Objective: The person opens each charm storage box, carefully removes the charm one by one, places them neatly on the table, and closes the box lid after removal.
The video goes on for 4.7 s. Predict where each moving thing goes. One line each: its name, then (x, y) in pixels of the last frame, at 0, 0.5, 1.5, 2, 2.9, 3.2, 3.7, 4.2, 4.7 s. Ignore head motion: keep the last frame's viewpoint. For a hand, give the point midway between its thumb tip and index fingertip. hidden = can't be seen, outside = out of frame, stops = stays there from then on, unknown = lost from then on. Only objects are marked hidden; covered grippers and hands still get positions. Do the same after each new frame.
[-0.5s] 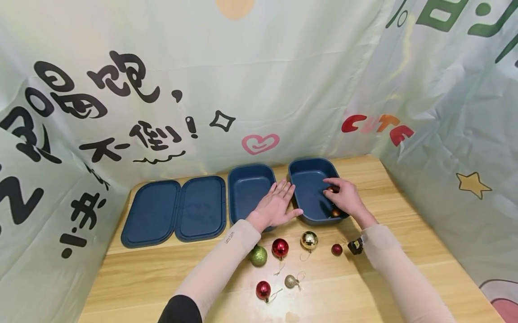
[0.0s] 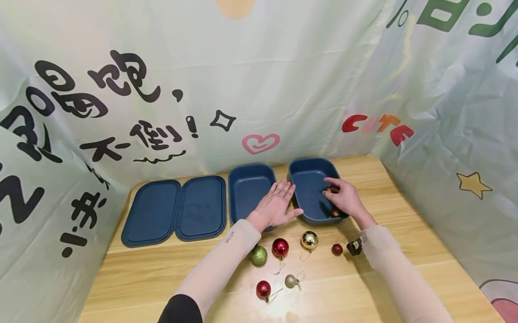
copper ball ornament: (332, 190) (327, 191) (318, 195) (313, 195) (317, 192) (318, 199) (318, 218) (322, 237) (317, 255)
right hand: (330, 186) (328, 187) (323, 197) (317, 197) (321, 195) (322, 203) (322, 221) (325, 241) (321, 260)

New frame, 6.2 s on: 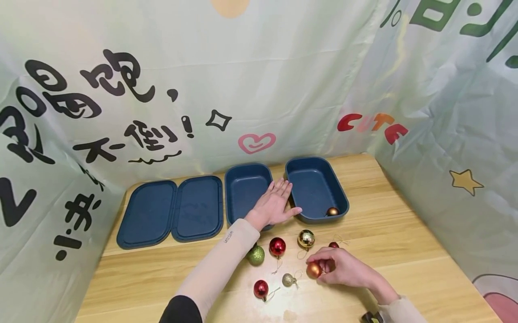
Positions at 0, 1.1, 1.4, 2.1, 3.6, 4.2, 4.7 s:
copper ball ornament: (332, 212) (332, 212) (332, 212) (332, 212) (314, 211) (309, 211) (309, 210)
right hand: (318, 275) (328, 229) (329, 210) (328, 195) (322, 213) (315, 214) (315, 213)

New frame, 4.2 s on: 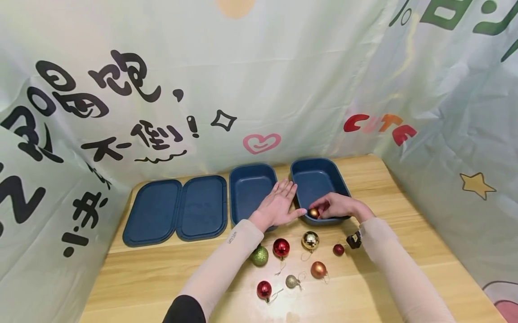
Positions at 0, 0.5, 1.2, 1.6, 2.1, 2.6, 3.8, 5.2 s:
copper ball ornament: (314, 213) (314, 211) (321, 208) (328, 207) (335, 226) (342, 249) (340, 264) (342, 265)
right hand: (320, 215) (320, 214) (326, 212) (333, 211) (341, 229) (348, 252) (347, 267) (349, 268)

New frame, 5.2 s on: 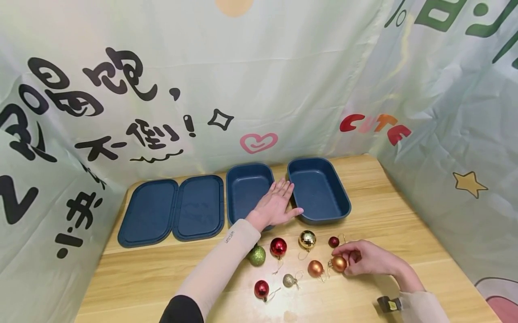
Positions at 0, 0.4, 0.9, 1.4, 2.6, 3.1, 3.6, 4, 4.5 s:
right hand: (345, 267) (349, 262) (349, 260) (347, 241) (282, 176) (275, 178) stops

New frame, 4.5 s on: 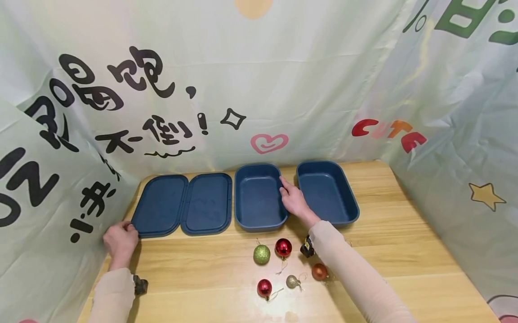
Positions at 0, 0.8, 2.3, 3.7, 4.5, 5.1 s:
dark blue box lid: (160, 205) (160, 206) (156, 204) (168, 195) (196, 194) (205, 193)
left hand: (131, 227) (129, 231) (129, 219) (138, 204) (168, 201) (179, 200)

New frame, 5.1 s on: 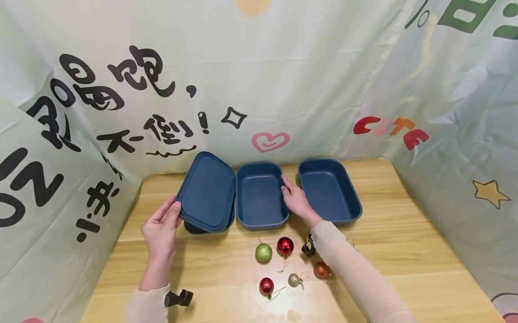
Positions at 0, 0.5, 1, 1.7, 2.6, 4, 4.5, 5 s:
dark blue box lid: (206, 192) (214, 190) (222, 189) (222, 191) (227, 192) (238, 187) (245, 187) (249, 187)
left hand: (180, 199) (194, 198) (210, 201) (210, 204) (222, 205) (215, 199) (227, 200) (228, 197)
right hand: (286, 180) (287, 180) (285, 180) (239, 173) (222, 171) (253, 169) (265, 170) (276, 174)

